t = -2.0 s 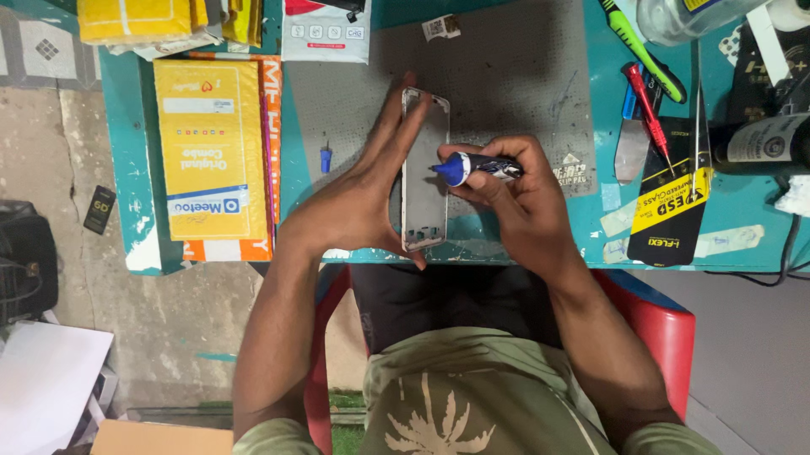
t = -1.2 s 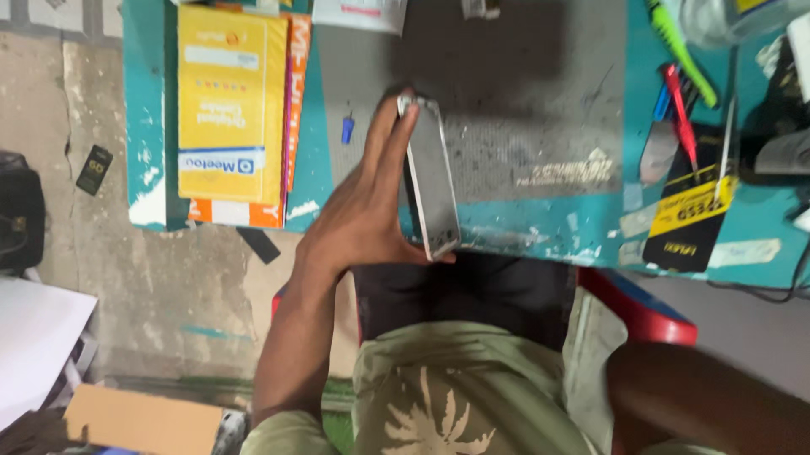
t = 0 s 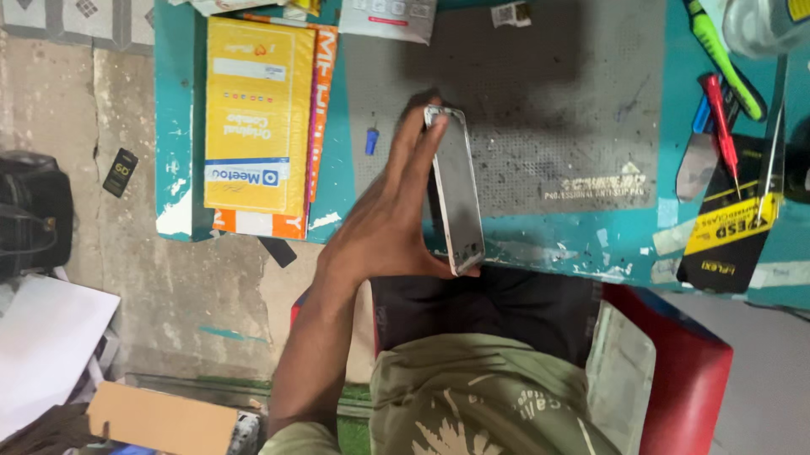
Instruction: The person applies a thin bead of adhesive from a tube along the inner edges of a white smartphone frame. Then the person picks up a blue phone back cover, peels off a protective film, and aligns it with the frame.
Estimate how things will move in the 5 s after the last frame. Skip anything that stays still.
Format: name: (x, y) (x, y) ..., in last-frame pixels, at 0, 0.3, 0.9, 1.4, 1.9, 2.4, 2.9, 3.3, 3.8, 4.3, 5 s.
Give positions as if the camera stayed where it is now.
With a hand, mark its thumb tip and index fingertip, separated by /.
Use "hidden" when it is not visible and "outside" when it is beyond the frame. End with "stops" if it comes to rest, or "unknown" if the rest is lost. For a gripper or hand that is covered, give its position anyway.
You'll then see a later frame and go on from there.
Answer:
white smartphone frame: (456, 191) (449, 191) (448, 179) (449, 174) stops
adhesive tube with blue nozzle: hidden hidden (510, 98) (496, 100) (498, 101) (496, 103) (497, 103) (498, 105) (498, 111) (497, 116) (495, 122)
left hand: (471, 278)/(438, 116) (455, 280)/(450, 113) (457, 267)/(433, 98) stops
right hand: (765, 212)/(802, 193) (731, 200)/(770, 173) (515, 99)/(510, 75) (514, 108)/(503, 81) (517, 106)/(503, 84) (514, 108)/(499, 83) (516, 110)/(503, 82) (520, 108)/(502, 84) (523, 115)/(503, 90) (521, 117)/(504, 102) (522, 119)/(502, 108)

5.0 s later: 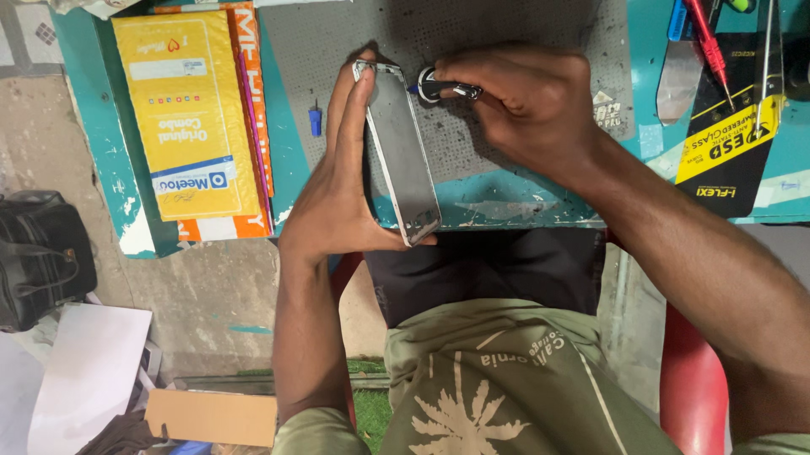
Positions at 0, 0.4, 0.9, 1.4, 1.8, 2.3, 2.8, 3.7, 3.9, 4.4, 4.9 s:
adhesive tube with blue nozzle: (445, 88) (446, 90) (449, 95) (448, 100) (452, 108) (454, 111) (454, 121) (458, 138) (459, 139) (462, 144) (463, 149)
left hand: (435, 255)/(363, 71) (434, 247)/(364, 69) (439, 249)/(362, 73) (440, 248)/(369, 69) (440, 245)/(371, 73) (446, 241)/(373, 71) (441, 243)/(368, 77) (446, 233)/(367, 86) (446, 234)/(366, 86) (447, 232)/(370, 85) (439, 231)/(368, 82)
right hand: (476, 80)/(448, 72) (480, 85)/(453, 74) (484, 90)/(453, 80) (488, 92)/(453, 87) (491, 102)/(458, 95) (491, 102)/(460, 100) (493, 115)/(463, 112) (496, 129)/(466, 127) (500, 134)/(468, 130) (500, 137)/(470, 136) (502, 138)/(472, 137)

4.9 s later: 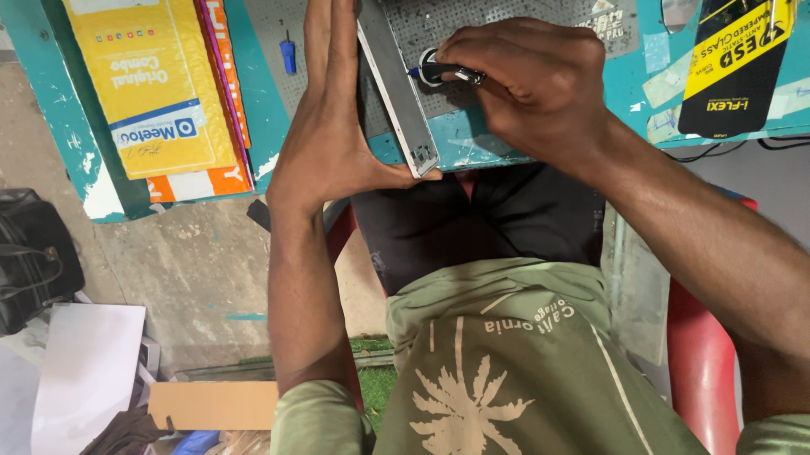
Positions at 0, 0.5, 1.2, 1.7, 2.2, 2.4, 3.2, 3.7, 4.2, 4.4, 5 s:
white smartphone frame: (392, 73) (393, 73) (389, 71) (388, 71) (389, 70) (388, 69) (387, 65) (383, 62) (385, 58) (383, 58) (377, 59)
adhesive tube with blue nozzle: (447, 71) (448, 69) (450, 75) (454, 83) (459, 90) (460, 92) (465, 105) (465, 113) (469, 121) (472, 127) (478, 137)
left hand: (430, 178)/outside (428, 178)/outside (426, 171)/outside (425, 169)/outside (424, 166)/outside (422, 165)/outside (416, 163)/(347, 2) (414, 160)/(354, 4) (410, 158)/outside stops
right hand: (488, 57)/(455, 52) (492, 59)/(457, 53) (493, 62)/(461, 57) (500, 73)/(466, 66) (499, 78)/(470, 75) (501, 84)/(469, 78) (497, 96)/(471, 94) (504, 103)/(477, 99) (510, 113)/(483, 109) (506, 117)/(484, 110) (507, 124)/(488, 121)

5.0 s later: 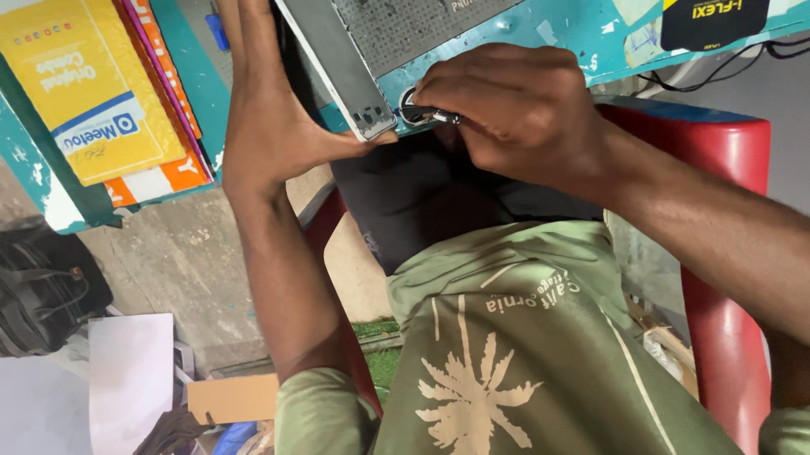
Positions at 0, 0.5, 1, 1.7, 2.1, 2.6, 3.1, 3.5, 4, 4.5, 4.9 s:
white smartphone frame: (320, 44) (323, 37) (324, 31) (322, 29) (324, 14) stops
adhesive tube with blue nozzle: (428, 112) (440, 110) (489, 25) outside outside outside outside outside outside outside outside
left hand: (381, 142)/outside (381, 137)/outside (382, 140)/outside (398, 142)/outside (404, 125)/outside (397, 133)/outside stops
right hand: (460, 94)/(433, 94) (471, 99)/(441, 96) (503, 25)/(482, 15) outside outside outside outside outside outside outside outside

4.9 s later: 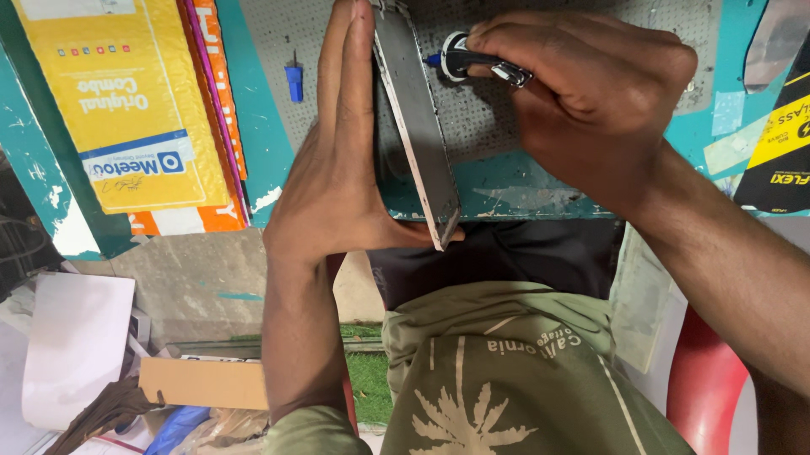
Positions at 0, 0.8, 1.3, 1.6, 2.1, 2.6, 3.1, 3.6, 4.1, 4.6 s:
white smartphone frame: (414, 120) (415, 119) (416, 119) (418, 118) (418, 121) (416, 122) (415, 121) (415, 124) (354, 172) (371, 229)
adhesive tube with blue nozzle: (477, 63) (479, 72) (482, 52) (481, 42) (474, 34) (469, 24) (473, 36) (487, 40) (776, 136) (589, 188)
left hand: (456, 238)/(347, 9) (454, 236)/(351, 6) (455, 234)/(346, 7) (452, 235)/(352, 10) (452, 237)/(351, 17) (450, 234)/(347, 15) (451, 231)/(346, 13) (450, 233)/(348, 20) (479, 258)/(173, 134) (472, 271)/(237, 277)
right hand: (548, 69)/(499, 45) (548, 70)/(498, 50) (554, 57)/(499, 34) (550, 51)/(494, 27) (537, 36)/(485, 16) (529, 30)/(491, 15) (519, 29)/(497, 24) (530, 28)/(522, 29) (760, 134)/(801, 100) (596, 199)/(586, 184)

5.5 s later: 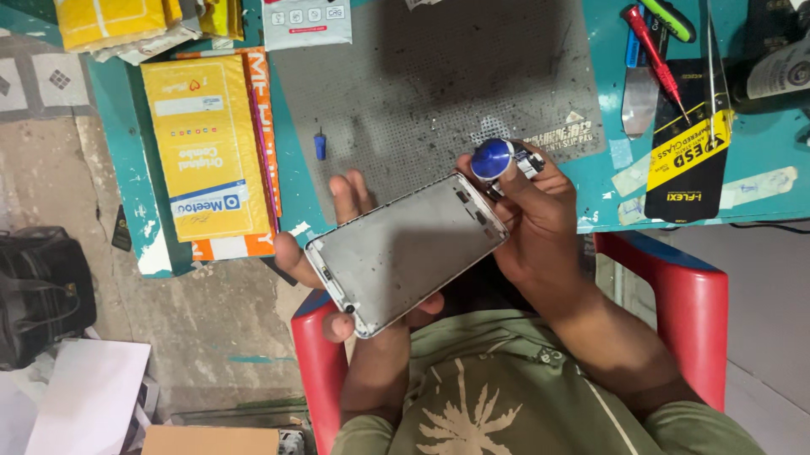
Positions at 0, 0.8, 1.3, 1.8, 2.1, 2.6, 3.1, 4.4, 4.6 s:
white smartphone frame: (408, 254) (353, 206) (349, 201) (353, 198) (354, 193) (353, 195) (355, 188) (334, 187) (336, 185)
adhesive tube with blue nozzle: (506, 162) (427, 141) (413, 147) (412, 146) (414, 146) (417, 149) (421, 150) (435, 164) (440, 165)
left hand: (406, 327)/(287, 297) (389, 233)/(332, 230) (387, 229)/(333, 223) (391, 228)/(338, 225) (396, 225)/(336, 221) (360, 231)/(266, 170) (385, 226)/(325, 213) (299, 213)/(225, 109) (302, 219)/(231, 117)
right hand: (508, 161)/(488, 158) (441, 141)/(429, 122) (429, 142)/(414, 129) (430, 140)/(416, 129) (441, 145)/(420, 132) (444, 152)/(424, 134) (451, 151)/(429, 141) (465, 164)/(445, 153) (467, 165)/(448, 153)

